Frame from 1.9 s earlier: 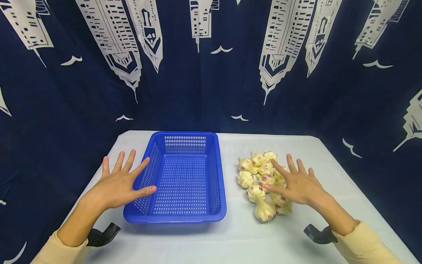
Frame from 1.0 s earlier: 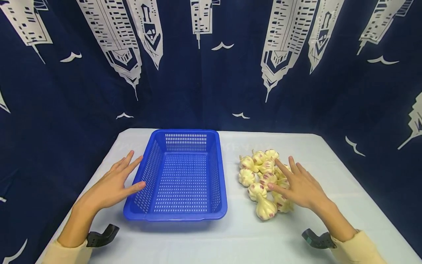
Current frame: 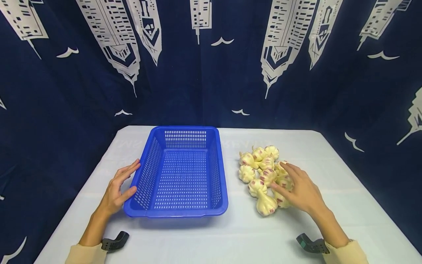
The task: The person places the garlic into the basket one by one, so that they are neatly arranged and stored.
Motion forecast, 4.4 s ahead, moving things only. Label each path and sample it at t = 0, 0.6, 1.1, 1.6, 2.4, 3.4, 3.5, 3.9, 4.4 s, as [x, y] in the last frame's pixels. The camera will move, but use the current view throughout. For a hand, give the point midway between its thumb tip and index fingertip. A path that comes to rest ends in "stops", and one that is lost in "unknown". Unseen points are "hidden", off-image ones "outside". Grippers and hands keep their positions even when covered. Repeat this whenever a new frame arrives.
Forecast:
white garlic bulb with purple streaks: [285, 182] [285, 182] [285, 182] [285, 181] [290, 177] [284, 162] [284, 162] [280, 159] [271, 156]
right hand: [282, 174] [290, 176] [290, 180] [291, 179] [294, 175] [291, 163] [290, 163] [285, 161] [276, 157]

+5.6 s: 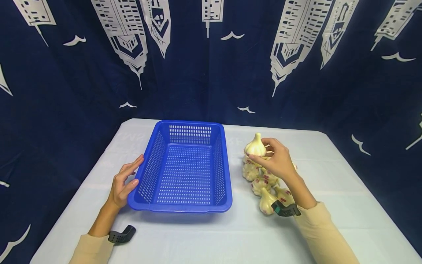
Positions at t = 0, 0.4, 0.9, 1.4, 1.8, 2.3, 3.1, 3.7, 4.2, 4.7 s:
white garlic bulb with purple streaks: [255, 147] [245, 143] [229, 139] [217, 135] [207, 127] [196, 125] [177, 134] [172, 139] [171, 145] [171, 145]
right hand: [259, 149] [249, 145] [233, 141] [221, 138] [211, 131] [200, 127] [182, 136] [177, 143] stops

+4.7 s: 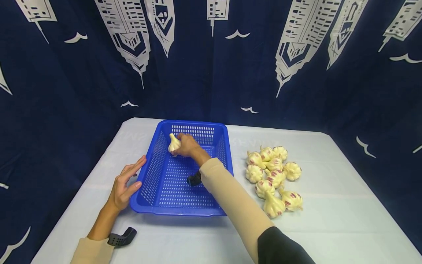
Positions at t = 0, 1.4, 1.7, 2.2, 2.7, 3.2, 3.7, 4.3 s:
right hand: [179, 146] [190, 130] [199, 128] [209, 130] [211, 137] [226, 141] [238, 151] [255, 159]

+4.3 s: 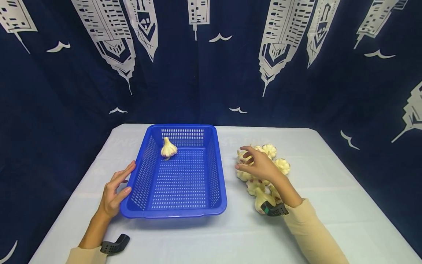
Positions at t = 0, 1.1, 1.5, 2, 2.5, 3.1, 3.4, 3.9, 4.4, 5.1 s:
white garlic bulb with purple streaks: [243, 174] [243, 174] [243, 172] [243, 172] [243, 172] [242, 172] [241, 170] [239, 164] [239, 160] [236, 157]
right hand: [243, 157] [244, 168] [244, 168] [245, 169] [246, 169] [245, 169] [244, 168] [245, 162] [244, 160] [241, 158]

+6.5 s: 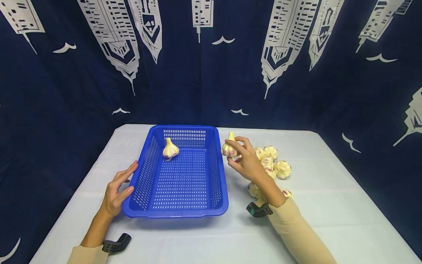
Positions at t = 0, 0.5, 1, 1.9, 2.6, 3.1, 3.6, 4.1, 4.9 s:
white garlic bulb with purple streaks: [229, 148] [224, 144] [220, 140] [211, 137] [208, 133] [200, 130] [191, 128] [186, 135] [186, 143]
right hand: [232, 150] [227, 145] [221, 142] [211, 135] [211, 130] [202, 129] [193, 129] [189, 134] [190, 142]

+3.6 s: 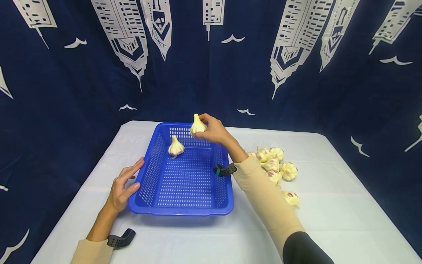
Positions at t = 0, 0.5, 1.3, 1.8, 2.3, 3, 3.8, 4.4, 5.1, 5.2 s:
white garlic bulb with purple streaks: [198, 127] [193, 133] [192, 142] [192, 144] stops
right hand: [200, 127] [196, 132] [196, 141] [197, 143] [196, 143] [196, 143] [196, 140] [198, 130] [214, 128] [217, 128]

